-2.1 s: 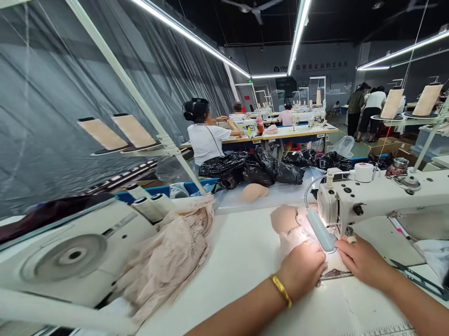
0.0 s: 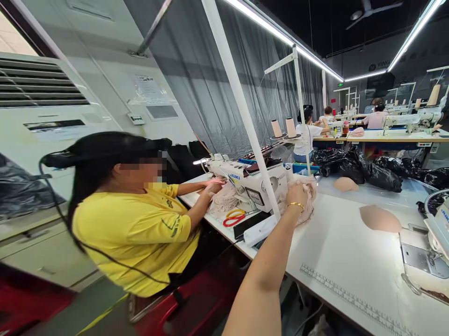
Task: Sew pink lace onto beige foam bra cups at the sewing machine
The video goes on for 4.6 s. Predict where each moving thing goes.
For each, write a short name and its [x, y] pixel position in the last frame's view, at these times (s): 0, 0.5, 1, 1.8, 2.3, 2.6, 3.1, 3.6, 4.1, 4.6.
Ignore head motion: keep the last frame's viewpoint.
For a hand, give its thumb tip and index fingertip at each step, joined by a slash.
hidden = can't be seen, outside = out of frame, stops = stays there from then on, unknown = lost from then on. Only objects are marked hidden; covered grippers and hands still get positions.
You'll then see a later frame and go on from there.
pink lace piece: [304, 191] [407, 313] [384, 295] [412, 277] [412, 294] [414, 309] [422, 312] [433, 308] [399, 295] [407, 306]
beige foam bra cup: [380, 219] [380, 219] [380, 219] [380, 219] [380, 219] [380, 219] [380, 219] [380, 219] [382, 216] [391, 255]
sheer pink mesh piece: hidden hidden [401, 276] [347, 251] [337, 226] stops
left hand: [309, 190]/[309, 192] [411, 309]/[419, 288] [404, 267]/[406, 272] [356, 223]/[358, 216] [402, 279]/[396, 289] [405, 259]/[396, 270] [412, 291]/[411, 289] [440, 321]/[427, 283] [384, 219]/[383, 211] [387, 237]/[380, 233]

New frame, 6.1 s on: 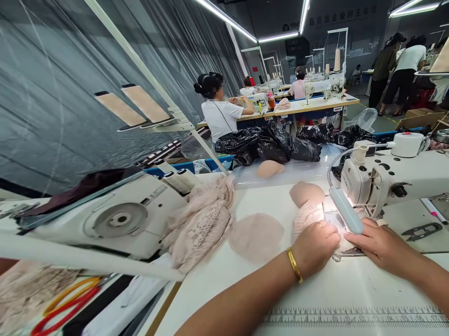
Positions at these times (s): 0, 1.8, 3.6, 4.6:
pink lace piece: [309, 220] [315, 205] [329, 304] [339, 273]
beige foam bra cup: [319, 224] [321, 211] [335, 329] [345, 285]
left hand: [336, 244]/[332, 247] [331, 223]/[339, 221] [318, 278]/[331, 263] [332, 260]/[334, 251]
right hand: [359, 240]/[344, 241] [360, 235]/[357, 241] unknown

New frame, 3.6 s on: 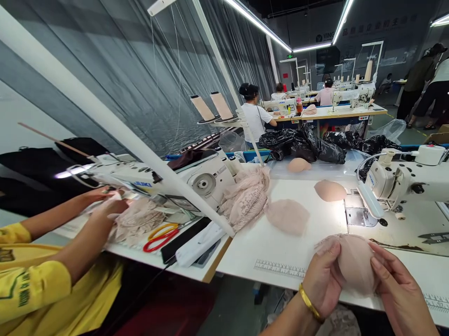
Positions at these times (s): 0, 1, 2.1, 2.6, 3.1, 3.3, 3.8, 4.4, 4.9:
pink lace piece: [347, 261] [355, 247] [378, 261] [380, 263] [368, 250] [365, 248] [362, 240] [362, 237] [363, 227]
beige foam bra cup: [354, 264] [360, 250] [370, 242] [372, 244] [368, 235] [365, 236] [361, 232] [361, 229] [359, 225]
left hand: [341, 241]/[350, 238] [353, 230]/[354, 228] [354, 252]/[366, 256] [357, 258]/[369, 259] [349, 234]/[353, 237] [344, 233]/[350, 237] unknown

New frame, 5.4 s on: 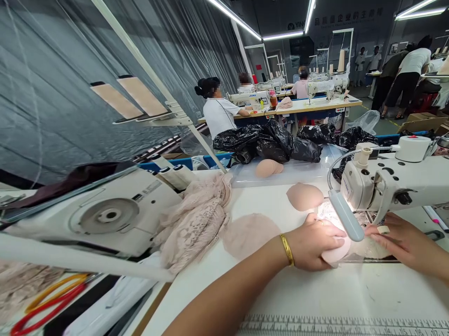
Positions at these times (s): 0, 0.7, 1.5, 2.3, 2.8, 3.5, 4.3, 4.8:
pink lace piece: [331, 222] [337, 227] [332, 224] [332, 222] [332, 219] [332, 220] [330, 211] [332, 211]
beige foam bra cup: [337, 243] [343, 240] [335, 231] [337, 230] [336, 228] [337, 229] [334, 219] [336, 218]
left hand: [332, 263]/[341, 254] [323, 238]/[341, 247] [326, 234]/[339, 237] [332, 237]/[341, 237] [333, 236]/[344, 233] [343, 247]/[337, 244] [345, 251]/[340, 243] [343, 248]/[337, 236]

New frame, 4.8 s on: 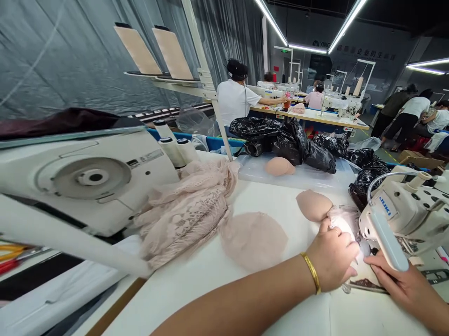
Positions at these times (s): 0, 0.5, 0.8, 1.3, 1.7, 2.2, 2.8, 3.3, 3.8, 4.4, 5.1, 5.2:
pink lace piece: [344, 227] [357, 317] outside outside outside outside outside outside outside outside outside outside
beige foam bra cup: [348, 235] [358, 323] outside outside outside outside outside outside outside outside outside outside
left hand: [355, 270]/[348, 256] [375, 321]/[345, 313] outside outside outside outside outside outside outside unknown
right hand: [376, 269]/[365, 262] outside outside outside outside outside outside outside outside outside outside outside

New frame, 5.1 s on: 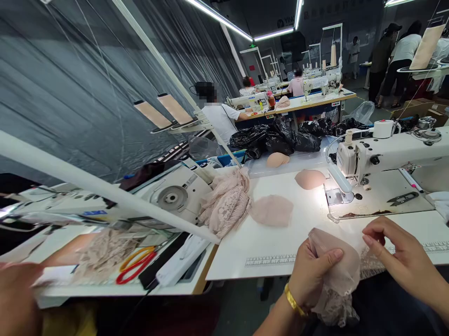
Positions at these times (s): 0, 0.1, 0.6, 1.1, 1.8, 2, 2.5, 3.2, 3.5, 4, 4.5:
pink lace piece: [340, 265] [340, 264] [342, 264] [341, 262] [342, 267] [352, 283] [350, 273] [353, 254] [357, 265] [341, 289] [339, 275]
beige foam bra cup: [337, 262] [337, 260] [338, 262] [336, 257] [338, 257] [335, 280] [337, 286] [349, 289] [353, 297] [330, 272] [334, 264]
left hand: [344, 252]/[341, 234] [346, 252]/[342, 237] [346, 251]/[342, 237] [347, 252]/[340, 241] [346, 262]/[343, 255] [340, 270]/[349, 264] [347, 281]/[356, 274] [352, 300]/[369, 298] [356, 306]/[369, 311] [339, 268]/[335, 261] [343, 248]/[340, 239]
right hand: [367, 236]/[366, 238] [361, 250]/[360, 254] [361, 235]/[366, 249] [357, 240]/[361, 252] [357, 259]/[362, 263] [380, 266]/[375, 265] [367, 265]/[366, 272] [369, 235]/[377, 245] [375, 243]/[374, 242] [371, 243]/[371, 241] [363, 226]/[362, 223]

